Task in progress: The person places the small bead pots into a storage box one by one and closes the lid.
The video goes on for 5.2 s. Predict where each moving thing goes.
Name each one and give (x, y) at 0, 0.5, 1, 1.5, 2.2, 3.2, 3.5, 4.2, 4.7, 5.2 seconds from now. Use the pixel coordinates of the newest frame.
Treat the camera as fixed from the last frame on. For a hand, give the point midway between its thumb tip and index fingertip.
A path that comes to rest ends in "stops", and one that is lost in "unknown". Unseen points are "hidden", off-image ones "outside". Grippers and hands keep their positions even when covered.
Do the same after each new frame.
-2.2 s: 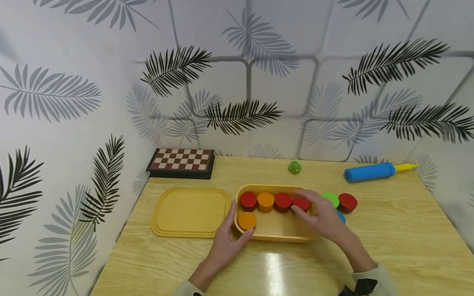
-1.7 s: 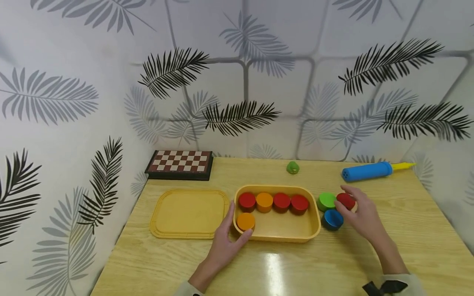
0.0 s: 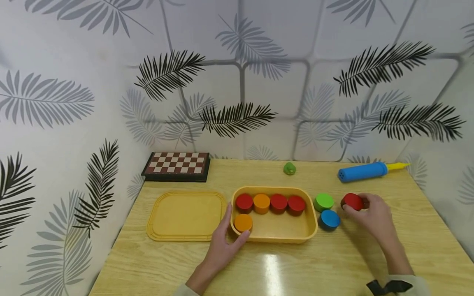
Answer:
red bead pot: (353, 202) (345, 197) (314, 204) (285, 216) (263, 222) stops
right hand: (343, 198) (336, 193) (307, 200) (281, 211) (261, 218) (279, 211) (295, 202) (326, 205) (325, 208) (323, 210)

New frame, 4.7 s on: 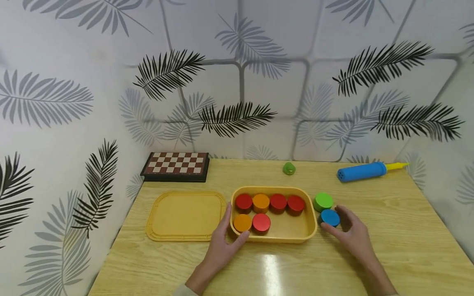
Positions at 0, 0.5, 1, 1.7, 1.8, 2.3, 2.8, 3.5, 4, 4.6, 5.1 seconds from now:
blue bead pot: (330, 219) (330, 218) (331, 218) (335, 206) (331, 206) (298, 213) (281, 220) stops
right hand: (324, 208) (322, 210) (323, 209) (327, 201) (322, 201) (293, 209) (278, 216) (285, 204) (315, 191) (320, 195) (318, 195)

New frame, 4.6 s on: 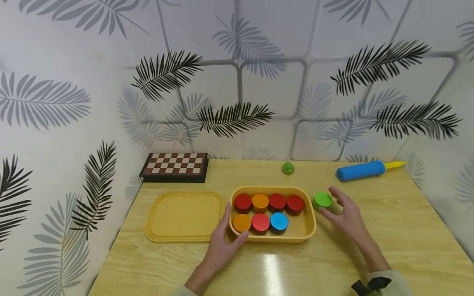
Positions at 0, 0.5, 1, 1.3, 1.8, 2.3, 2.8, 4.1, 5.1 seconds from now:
green bead pot: (322, 201) (322, 201) (323, 200) (323, 201) (328, 200) (321, 201) (307, 212) (298, 221) (297, 223)
right hand: (319, 194) (317, 194) (316, 196) (316, 197) (322, 196) (315, 198) (302, 207) (293, 218) (307, 203)

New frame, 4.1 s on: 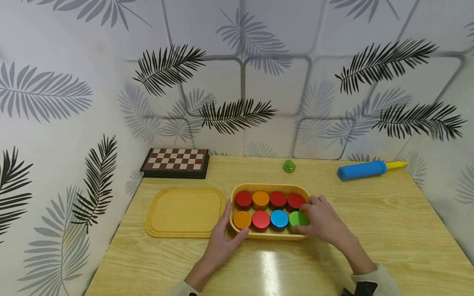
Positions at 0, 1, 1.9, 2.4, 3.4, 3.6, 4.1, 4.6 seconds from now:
left hand: (240, 209) (236, 207) (166, 200) (153, 199) (153, 201) (156, 201) (151, 200) (151, 195)
right hand: (293, 216) (308, 202) (226, 254) (210, 235) (209, 222) (207, 221) (212, 222) (220, 219)

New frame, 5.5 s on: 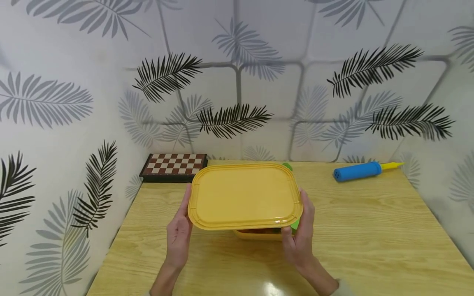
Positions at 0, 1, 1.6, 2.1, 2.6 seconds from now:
yellow box lid: (245, 196) (270, 185) (271, 191) (270, 203) (270, 207)
left hand: (191, 196) (220, 182) (230, 179) (234, 193) (234, 195)
right hand: (290, 203) (313, 185) (310, 184) (306, 191) (304, 198)

